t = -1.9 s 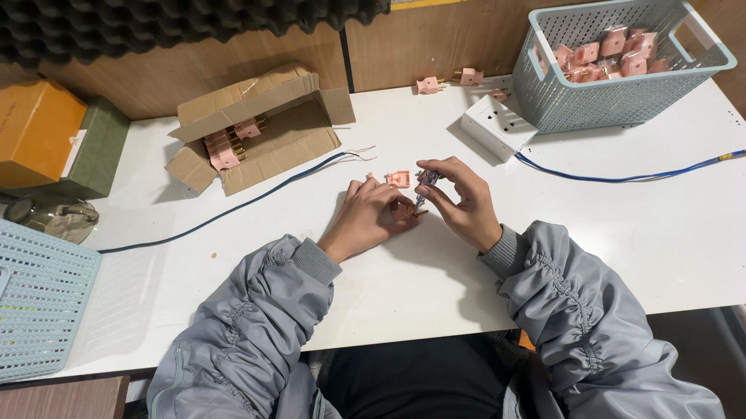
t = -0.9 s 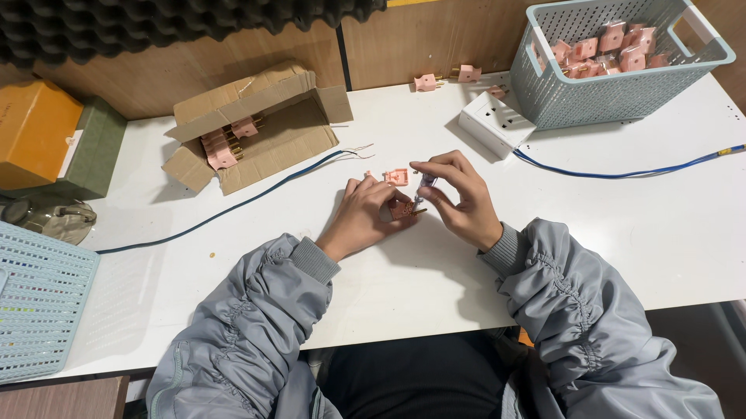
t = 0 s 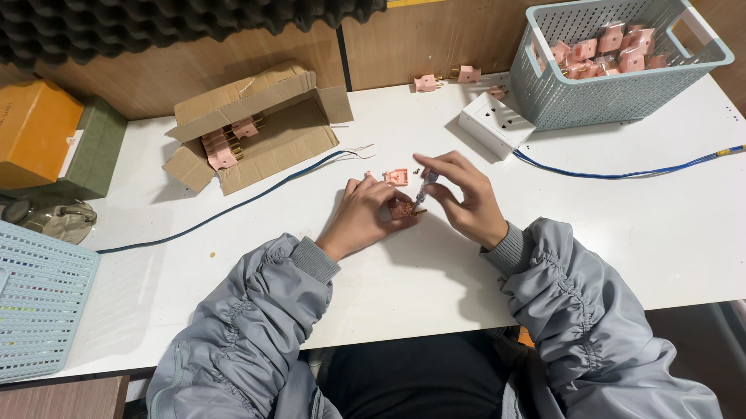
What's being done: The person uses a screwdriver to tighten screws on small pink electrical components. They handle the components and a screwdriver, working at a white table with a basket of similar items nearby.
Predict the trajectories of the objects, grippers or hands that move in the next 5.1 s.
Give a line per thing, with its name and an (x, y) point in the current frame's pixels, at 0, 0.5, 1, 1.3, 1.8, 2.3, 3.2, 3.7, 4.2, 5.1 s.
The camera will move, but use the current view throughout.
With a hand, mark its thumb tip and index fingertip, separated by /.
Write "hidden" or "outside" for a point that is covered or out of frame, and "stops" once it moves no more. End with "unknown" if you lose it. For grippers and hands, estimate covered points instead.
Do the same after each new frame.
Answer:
left hand: (419, 222)/(410, 203) (422, 224)/(412, 204) (422, 226)/(414, 206) (422, 225)/(412, 204) (420, 230)/(402, 185) (418, 228)/(403, 185) (413, 225)/(404, 195) (404, 214)/(404, 196) (399, 196)/(405, 190) (404, 211)/(408, 194)
right hand: (428, 184)/(420, 155) (431, 184)/(416, 157) (433, 186)/(417, 159) (449, 167)/(437, 147) (413, 203)/(415, 195) (414, 204)/(411, 198) (415, 202)/(415, 195) (415, 216)/(414, 198) (415, 207)/(418, 199) (415, 209)/(415, 202)

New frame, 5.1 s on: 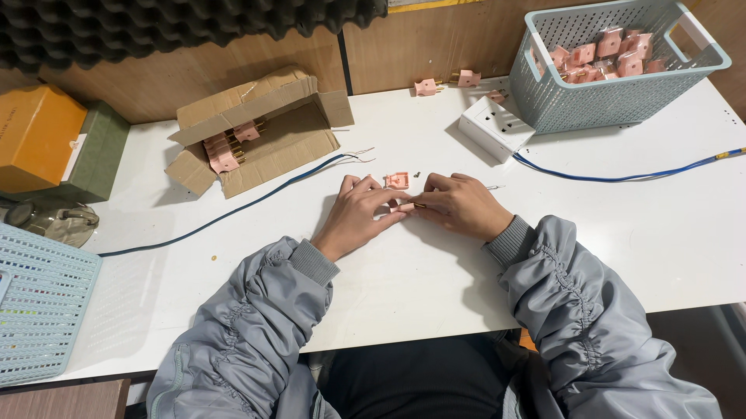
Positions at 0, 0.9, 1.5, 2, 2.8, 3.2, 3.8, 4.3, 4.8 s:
left hand: (404, 214)/(408, 196) (406, 228)/(400, 202) (381, 195)/(384, 189) (400, 208)/(403, 203) (407, 232)/(403, 206) (402, 229)/(404, 206) (400, 220)/(403, 201) (402, 211)/(406, 188) (401, 202)/(406, 191)
right hand: (415, 212)/(415, 205) (419, 216)/(410, 210) (433, 189)/(430, 181) (424, 205)/(424, 196) (413, 213)/(416, 206) (412, 211)/(416, 205) (416, 208)/(416, 202) (415, 202)/(417, 197) (415, 197)/(413, 192)

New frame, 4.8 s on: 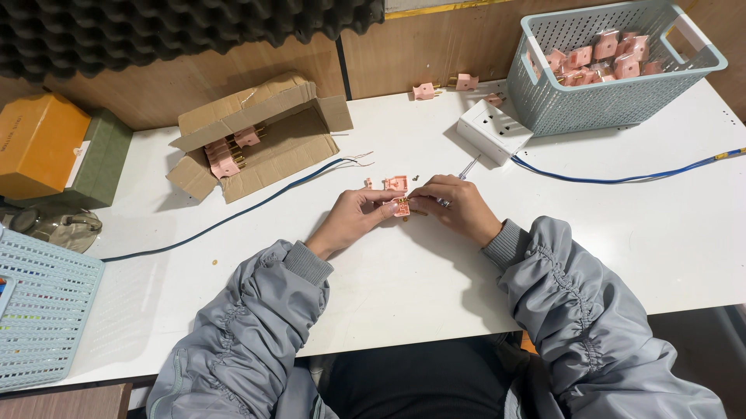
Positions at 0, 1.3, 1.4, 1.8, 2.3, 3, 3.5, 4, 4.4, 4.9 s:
dark blue cable with stripped ends: (234, 215) (234, 215) (234, 215) (234, 215) (234, 215) (234, 215) (234, 215) (234, 215) (232, 216) (228, 236)
left hand: (399, 205)/(404, 194) (400, 205)/(398, 195) (401, 204)/(398, 192) (398, 198)/(397, 195) (394, 195)/(398, 198) (398, 195)/(396, 190) (397, 199)/(396, 192) (399, 196)/(396, 184) (347, 154)/(340, 147) (372, 180)/(373, 187)

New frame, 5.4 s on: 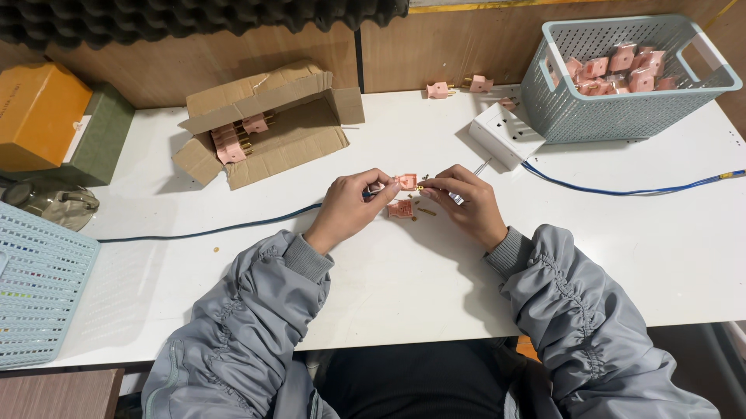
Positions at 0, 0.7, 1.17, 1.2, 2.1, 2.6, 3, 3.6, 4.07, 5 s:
brass plug pin: (421, 186) (414, 195) (413, 195) (412, 196) (408, 203) (407, 201) (407, 202) (409, 201) (416, 202) (416, 202)
left hand: (396, 186)/(392, 191) (402, 190)/(400, 195) (395, 190)/(404, 187) (393, 191)/(406, 180) (401, 213)/(406, 199) (405, 218)/(408, 196) stops
right hand: (426, 188)/(423, 183) (421, 195)/(418, 190) (419, 197)/(417, 191) (420, 197)/(418, 191) (416, 205)/(414, 200) (415, 203)/(414, 198) (414, 206)/(414, 200) (417, 205)/(416, 199) (436, 202)/(436, 197) (413, 193)/(413, 190)

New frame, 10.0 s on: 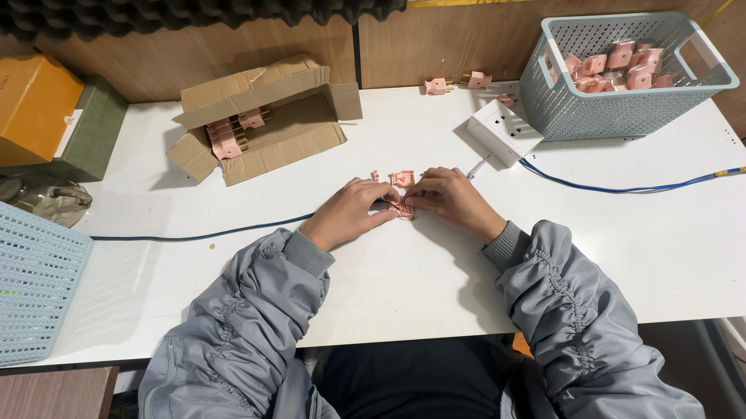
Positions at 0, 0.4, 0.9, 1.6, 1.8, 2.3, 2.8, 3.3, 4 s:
clear-handled tester screwdriver: (470, 176) (470, 176) (470, 176) (470, 176) (470, 176) (470, 168) (426, 169) (419, 170) (420, 173)
right hand: (410, 202)/(410, 196) (409, 202)/(409, 195) (406, 202)/(408, 195) (427, 187)/(428, 182) (465, 178)/(451, 174) (466, 173)/(463, 165) (422, 172)/(420, 154) (413, 179)/(428, 159) (414, 181)/(428, 161)

